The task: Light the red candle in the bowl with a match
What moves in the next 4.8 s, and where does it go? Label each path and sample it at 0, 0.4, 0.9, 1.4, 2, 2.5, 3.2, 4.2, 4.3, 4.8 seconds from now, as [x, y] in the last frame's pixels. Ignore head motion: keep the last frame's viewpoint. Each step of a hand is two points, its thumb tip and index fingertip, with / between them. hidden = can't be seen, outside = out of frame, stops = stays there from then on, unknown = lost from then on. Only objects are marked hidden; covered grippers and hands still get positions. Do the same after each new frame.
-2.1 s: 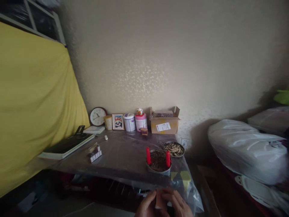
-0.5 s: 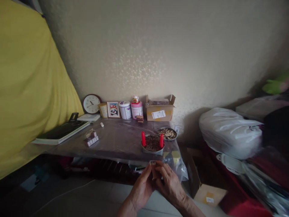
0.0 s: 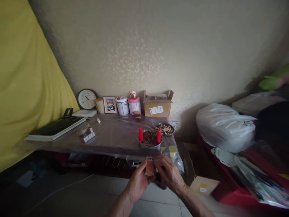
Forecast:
small brown matchbox: [150, 167] [151, 175] [151, 180] [151, 180] [150, 179] [151, 178] [150, 175] [149, 167] stops
left hand: [147, 161]/[152, 160] [151, 164]/[156, 169] [152, 169]/[156, 177] [152, 169]/[156, 178] [151, 167]/[156, 172] [151, 167]/[156, 173] [150, 166]/[154, 171] [145, 160]/[150, 157] stops
right hand: [157, 165]/[154, 164] [157, 166]/[155, 170] [158, 172]/[158, 177] [158, 173]/[159, 177] [161, 172]/[158, 174] [159, 169]/[157, 171] [157, 166]/[158, 169] [152, 179]/[153, 159] stops

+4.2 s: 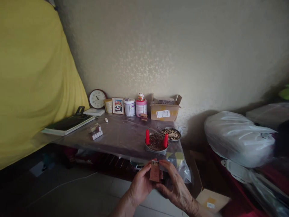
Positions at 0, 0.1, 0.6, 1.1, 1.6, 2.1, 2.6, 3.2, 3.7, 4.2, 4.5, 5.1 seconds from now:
left hand: [151, 164]/[156, 161] [151, 164]/[156, 161] [151, 164]/[156, 162] [152, 164]/[157, 162] [151, 164]/[157, 162] [151, 164]/[157, 164] [152, 165]/[159, 167] [154, 169]/[157, 164] [159, 174]/[161, 170] [160, 175]/[160, 168] [157, 172]/[157, 166] [158, 173]/[159, 167]
right hand: [158, 185]/[159, 164] [158, 184]/[159, 164] [159, 183]/[158, 165] [158, 182]/[158, 165] [158, 182]/[158, 165] [159, 182]/[158, 166] [159, 182]/[158, 166] [162, 178]/[161, 167] [164, 176]/[163, 168] [168, 171]/[166, 164] [173, 165]/[171, 162] [171, 167]/[169, 164]

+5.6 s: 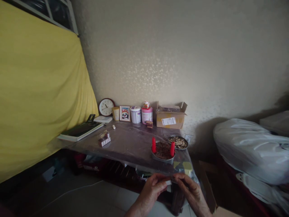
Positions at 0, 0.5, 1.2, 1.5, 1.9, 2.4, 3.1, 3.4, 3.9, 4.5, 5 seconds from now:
small brown matchbox: [166, 181] [167, 181] [167, 181] [167, 181] [166, 179] [166, 179] [164, 177] [164, 177] [162, 172] [162, 171] [163, 174]
wooden matchstick: [173, 178] [173, 178] [173, 178] [173, 178] [172, 176] [172, 175] [170, 174] [169, 175] [169, 171] [182, 164] [192, 161]
left hand: [167, 184]/[167, 179] [168, 185]/[169, 178] [167, 184]/[168, 179] [167, 184]/[168, 179] [166, 181]/[167, 177] [166, 181]/[166, 176] [165, 179]/[166, 175] [164, 178]/[165, 174] [161, 172]/[162, 171] stops
right hand: [176, 180]/[174, 178] [176, 180]/[174, 178] [176, 180]/[174, 178] [176, 179]/[175, 177] [176, 180]/[175, 178] [175, 179]/[174, 176] [175, 180]/[173, 177] [174, 178]/[172, 176] [175, 175]/[171, 172] [187, 167]/[185, 167] [197, 165]/[194, 166]

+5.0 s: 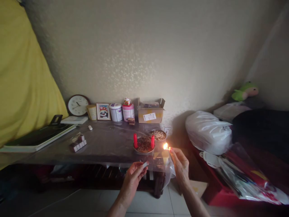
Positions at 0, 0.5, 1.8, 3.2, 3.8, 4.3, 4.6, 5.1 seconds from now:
wooden matchstick: [168, 149] [165, 146] [158, 134] [155, 135] [157, 133] [176, 135] [176, 139] [169, 141]
right hand: [172, 152]/[169, 152] [170, 148]/[168, 149] [162, 135]/[161, 135] [160, 135]/[159, 136] [161, 134]/[160, 136] [186, 132]/[187, 136] [191, 134]/[187, 142] [172, 140]/[172, 142]

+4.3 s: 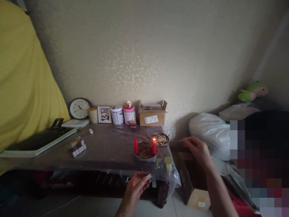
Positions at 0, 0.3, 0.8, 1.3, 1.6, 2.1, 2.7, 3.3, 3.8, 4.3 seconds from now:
small brown matchbox: [148, 177] [148, 178] [148, 178] [148, 178] [149, 178] [150, 179] [151, 182] [151, 185] [150, 187] [149, 186]
wooden matchstick: [180, 140] [181, 145] [173, 146] [162, 135] [169, 138] [164, 140] hidden hidden hidden hidden
left hand: [146, 176]/[148, 175] [147, 177]/[148, 176] [147, 177]/[149, 176] [146, 176]/[147, 176] [147, 177]/[148, 177] [147, 177]/[148, 177] [148, 179]/[148, 179] [151, 188]/[150, 181] [150, 192]/[150, 179] [149, 193]/[151, 180]
right hand: [192, 138]/[193, 142] [197, 140]/[193, 148] [175, 145]/[176, 147] [163, 136]/[164, 137] [175, 133]/[173, 138] [165, 139]/[165, 141] [167, 156]/[167, 163] [152, 189]/[152, 186] [151, 190]/[150, 184] [151, 191]/[149, 183]

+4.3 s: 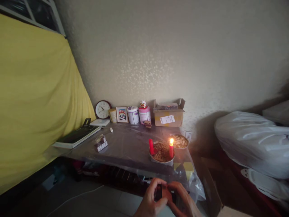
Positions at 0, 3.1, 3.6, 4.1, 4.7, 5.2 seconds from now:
left hand: [166, 201]/[167, 186] [161, 182]/[166, 182] [161, 184]/[165, 185] [162, 185]/[165, 184] [165, 189]/[167, 184] [162, 185]/[167, 187]

